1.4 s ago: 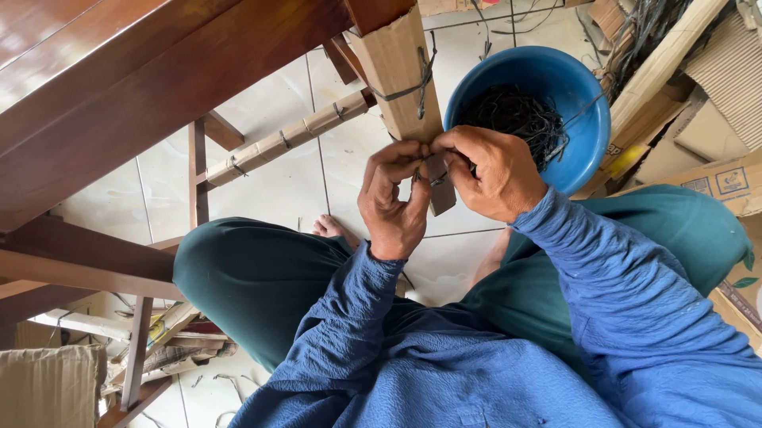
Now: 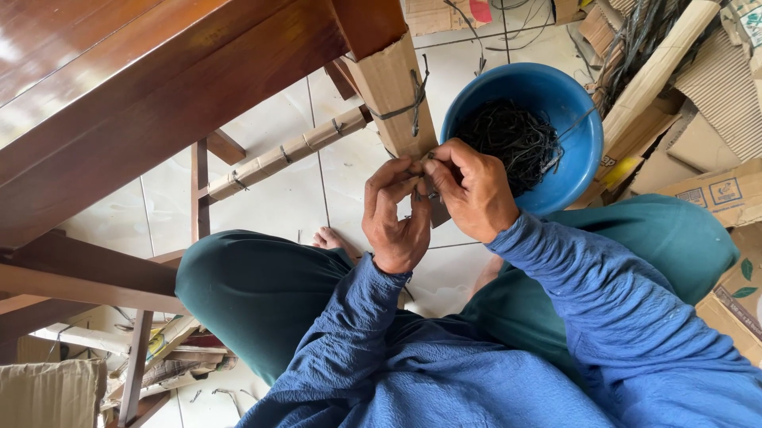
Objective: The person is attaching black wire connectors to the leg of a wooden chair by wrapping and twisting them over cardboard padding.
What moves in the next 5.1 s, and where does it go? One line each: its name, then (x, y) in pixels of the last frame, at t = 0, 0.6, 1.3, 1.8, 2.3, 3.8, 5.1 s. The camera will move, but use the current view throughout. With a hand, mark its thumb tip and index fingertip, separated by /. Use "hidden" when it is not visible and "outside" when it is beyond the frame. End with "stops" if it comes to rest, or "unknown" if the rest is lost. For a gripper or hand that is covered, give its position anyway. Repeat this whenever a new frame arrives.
black wire tie: (420, 164) (405, 165) (405, 163) (420, 161) (422, 159) (407, 154) (408, 165)
left hand: (413, 181)/(415, 182) (384, 161)/(384, 161) (385, 170)/(388, 171) (399, 165)/(401, 165) (410, 173)/(418, 163) (401, 173)/(390, 155) (406, 171)/(413, 171)
right hand: (430, 159)/(428, 167) (434, 160)/(426, 174) (448, 140)/(442, 162) (453, 139)/(449, 158) (428, 177)/(426, 188) (410, 164)/(407, 166) (414, 164)/(417, 168)

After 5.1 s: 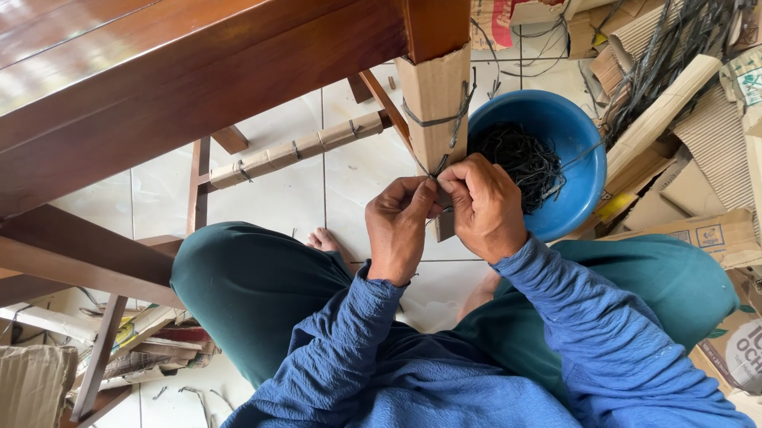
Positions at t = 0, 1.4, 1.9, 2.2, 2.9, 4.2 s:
left hand: (431, 182)/(436, 183) (437, 186)/(429, 176) (435, 183)/(438, 176) (433, 183)/(441, 180) (434, 187)/(421, 178) (425, 188)/(420, 179)
right hand: (442, 177)/(443, 180) (455, 183)/(456, 190) (452, 186)/(448, 200) (455, 188)/(454, 209) stops

